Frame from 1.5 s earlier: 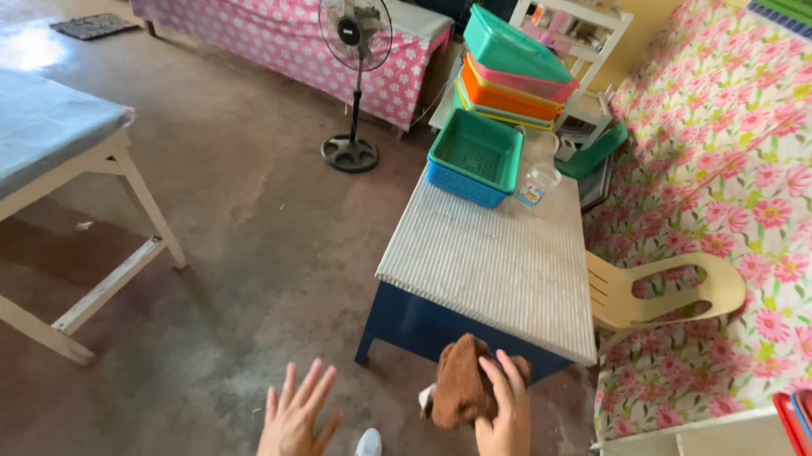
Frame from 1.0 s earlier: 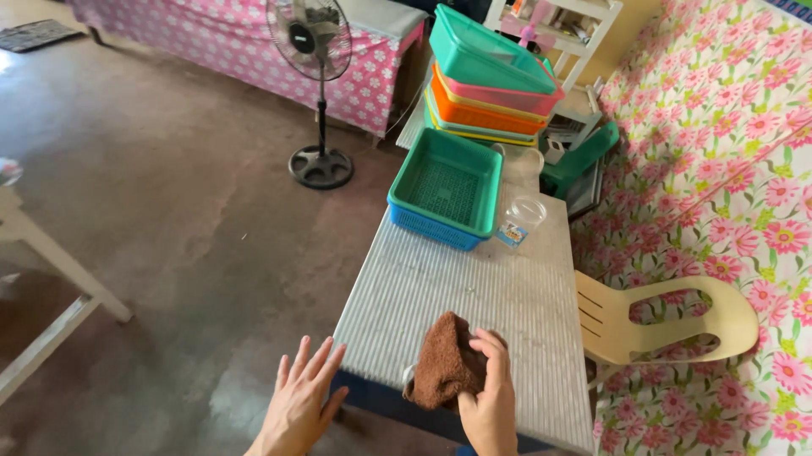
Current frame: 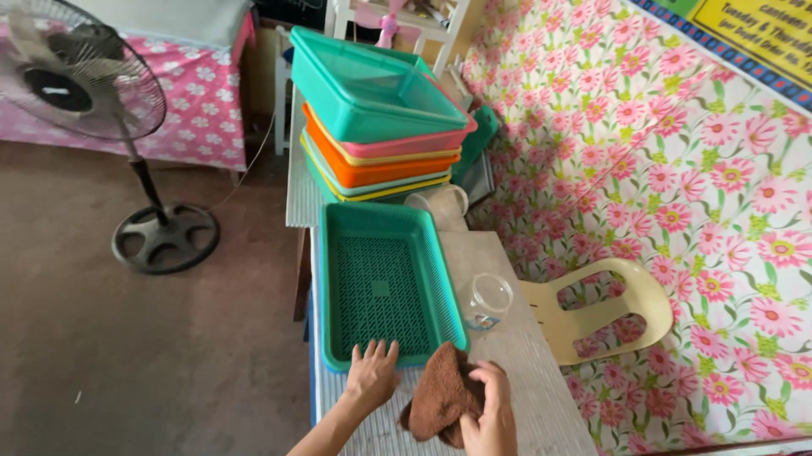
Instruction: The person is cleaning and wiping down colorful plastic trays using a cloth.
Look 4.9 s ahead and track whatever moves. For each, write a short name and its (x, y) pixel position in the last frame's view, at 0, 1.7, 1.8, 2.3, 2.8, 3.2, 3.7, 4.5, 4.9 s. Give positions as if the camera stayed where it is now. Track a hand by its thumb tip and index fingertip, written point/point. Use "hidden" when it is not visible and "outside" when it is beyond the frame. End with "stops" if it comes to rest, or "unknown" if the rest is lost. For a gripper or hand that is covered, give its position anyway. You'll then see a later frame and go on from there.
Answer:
brown cloth: (440, 396) hidden hidden hidden outside outside (483, 415) (493, 405) (391, 383)
green perforated plastic tray: (386, 284) outside outside outside outside (432, 453) outside (442, 450) outside
left hand: (396, 375)/(395, 344) outside outside outside outside/(345, 446) (342, 441)/(329, 411) (350, 439)/(341, 413) outside/(336, 437) (349, 439)/(333, 411)

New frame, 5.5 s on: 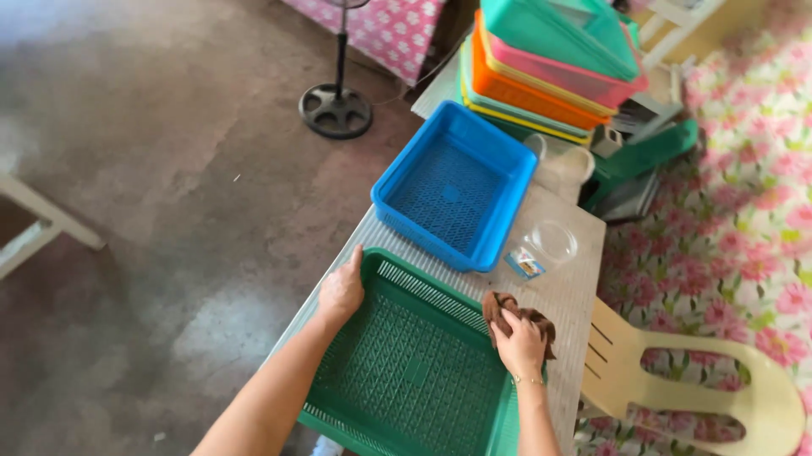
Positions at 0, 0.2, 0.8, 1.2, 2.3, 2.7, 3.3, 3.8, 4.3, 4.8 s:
brown cloth: (519, 324) (470, 292) (420, 261) (426, 262) (420, 260) (422, 256) (421, 258) (432, 238) (485, 285) (518, 305)
green perforated plastic tray: (416, 365) (421, 357) (421, 353) (420, 357) (419, 356) (420, 354) (419, 354) (423, 352) (433, 355) (430, 359)
right hand: (491, 323)/(499, 307) (444, 287)/(452, 274) (406, 258)/(401, 248) (408, 258)/(407, 251) (407, 258)/(406, 251) (408, 248)/(411, 246) (408, 262)/(408, 252) (422, 243)/(417, 230) (470, 296)/(467, 277) (511, 280)/(516, 305)

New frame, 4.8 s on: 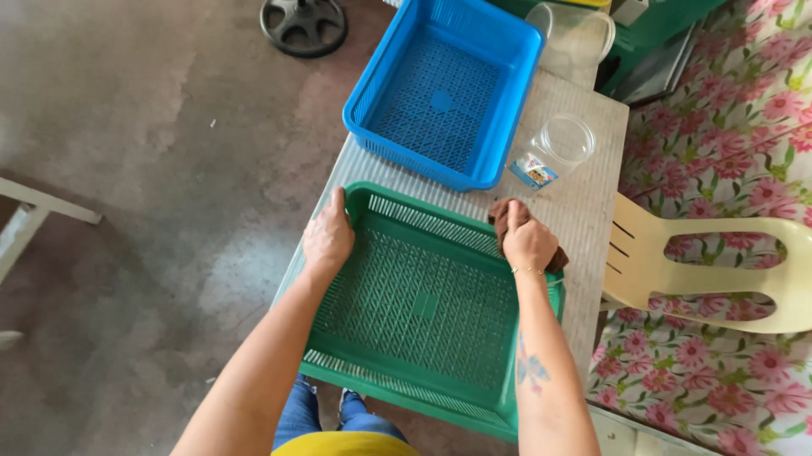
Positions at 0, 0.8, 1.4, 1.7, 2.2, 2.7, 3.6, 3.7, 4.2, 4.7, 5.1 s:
brown cloth: (523, 232) (552, 206) (547, 272) (485, 265) (388, 241) (380, 277) (500, 304) (493, 319) (423, 313) (449, 375) (533, 330)
green perforated plastic tray: (428, 304) (428, 304) (423, 307) (431, 307) (430, 311) (425, 311) (431, 328) (431, 332) (433, 331) (432, 329) (465, 303)
left hand: (345, 217)/(340, 192) (340, 222)/(335, 199) (349, 217)/(333, 199) (337, 229)/(330, 225) (337, 233)/(333, 232) (336, 233)/(329, 236) (327, 273)/(326, 266) (325, 277)/(324, 269) (323, 275)/(319, 279) (325, 271)/(319, 280) (333, 277)/(321, 289)
right hand: (513, 205)/(521, 231) (576, 180)/(582, 173) (534, 287)/(546, 268) (445, 271)/(458, 257) (349, 243)/(359, 238) (329, 291)/(343, 279) (468, 315)/(480, 289) (461, 332)/(475, 306) (406, 320)/(399, 300) (440, 391)/(439, 361) (522, 342)/(533, 324)

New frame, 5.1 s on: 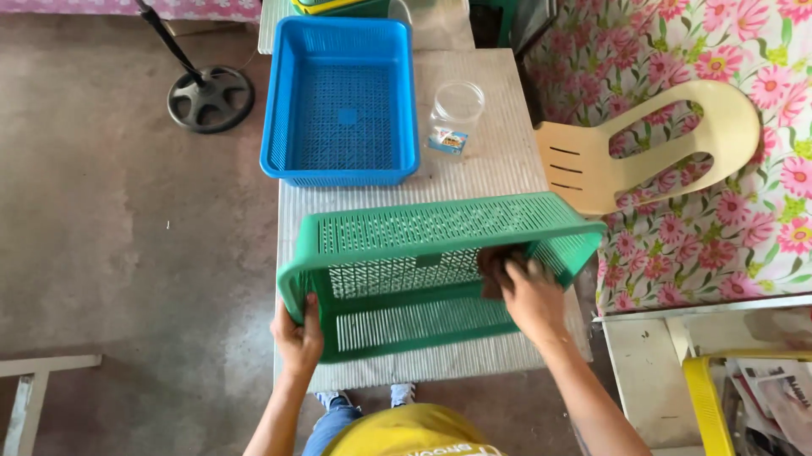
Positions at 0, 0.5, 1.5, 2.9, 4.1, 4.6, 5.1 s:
brown cloth: (505, 270) (490, 296) (486, 307) (509, 310) (524, 288) (468, 312) (442, 294)
green perforated plastic tray: (431, 272) (431, 275) (423, 288) (460, 291) (472, 293) stops
left hand: (310, 300)/(306, 315) (321, 325)/(323, 345) (265, 347)/(226, 293) (535, 286)/(550, 256) (543, 283)/(557, 257) (544, 283)/(560, 259) (541, 276)/(557, 251)
right hand: (500, 284)/(504, 266) (470, 315)/(469, 296) (500, 340)/(497, 319) (482, 319)/(485, 300) (511, 278)/(527, 251) (453, 333)/(449, 314) (421, 303)/(413, 285)

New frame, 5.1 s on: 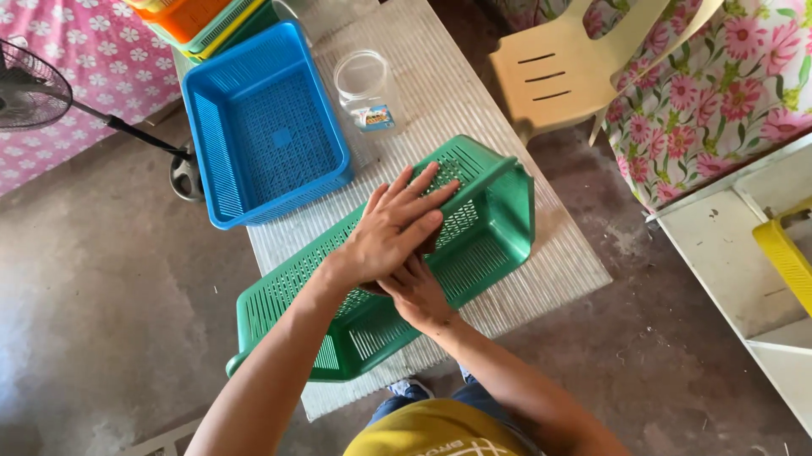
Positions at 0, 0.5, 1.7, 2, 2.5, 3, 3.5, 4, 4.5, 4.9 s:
brown cloth: (403, 263) (345, 326) (460, 282) (458, 208) (435, 290) (470, 255) (485, 275) (489, 266) (493, 257) (423, 307)
green perforated plastic tray: (384, 262) (393, 260) (363, 277) (368, 283) (357, 276) (365, 276) (361, 277) (367, 278) stops
left hand: (441, 216)/(458, 181) (444, 207)/(457, 177) (423, 191)/(450, 177) (406, 198)/(427, 170) (425, 213)/(447, 187) (445, 247)/(459, 199) (453, 245)/(461, 198) (455, 242)/(465, 204) (457, 248)/(466, 207) (457, 237)/(468, 202)
right hand: (388, 279)/(368, 267) (317, 328)/(314, 310) (497, 305)/(487, 283) (454, 238)/(506, 209) (450, 283)/(450, 270) (464, 226)/(471, 230) (475, 255)/(485, 248) (450, 212)/(459, 223) (474, 267)/(489, 272) (408, 318)/(423, 313)

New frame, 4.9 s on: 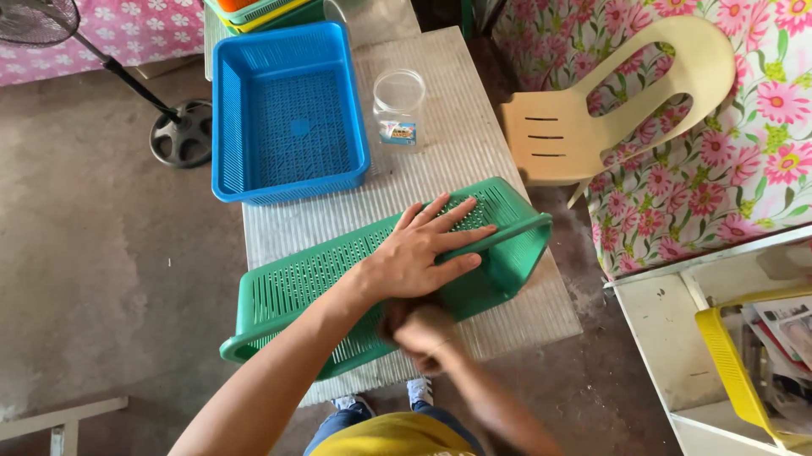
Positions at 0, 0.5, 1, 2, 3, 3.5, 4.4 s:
brown cloth: (409, 324) (481, 266) (478, 293) hidden (467, 294) (472, 282) hidden
green perforated plastic tray: (384, 277) (388, 275) (392, 276) (399, 276) (397, 281) (392, 288) (454, 260)
left hand: (479, 262)/(492, 233) (474, 256)/(489, 231) (477, 258)/(493, 235) (480, 258)/(497, 238) (480, 260)/(500, 237) (483, 255)/(481, 199) (340, 304)/(340, 291)
right hand: (393, 332)/(406, 330) (440, 265)/(473, 231) (471, 284)/(478, 297) (452, 244)/(470, 228) (469, 322)/(467, 315) (475, 269)/(446, 241) (529, 325)/(529, 292)

